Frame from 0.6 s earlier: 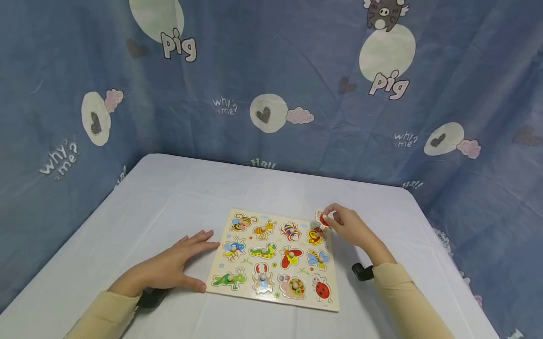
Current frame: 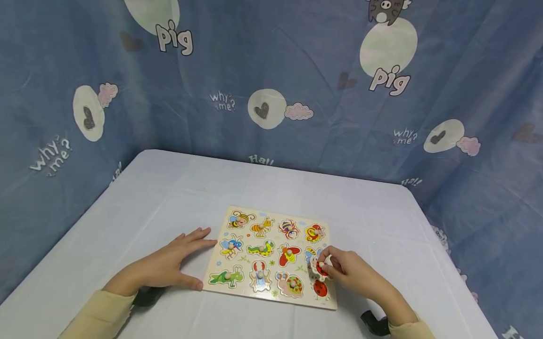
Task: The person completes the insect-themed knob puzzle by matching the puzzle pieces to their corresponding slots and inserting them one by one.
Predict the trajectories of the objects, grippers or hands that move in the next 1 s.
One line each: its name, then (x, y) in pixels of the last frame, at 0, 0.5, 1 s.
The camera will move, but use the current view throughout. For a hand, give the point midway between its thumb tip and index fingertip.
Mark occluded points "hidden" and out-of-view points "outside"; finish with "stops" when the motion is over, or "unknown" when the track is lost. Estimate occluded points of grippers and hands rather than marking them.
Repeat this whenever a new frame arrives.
red ladybug puzzle piece: (320, 267) (320, 284) hidden
right hand: (311, 264) (309, 281) unknown

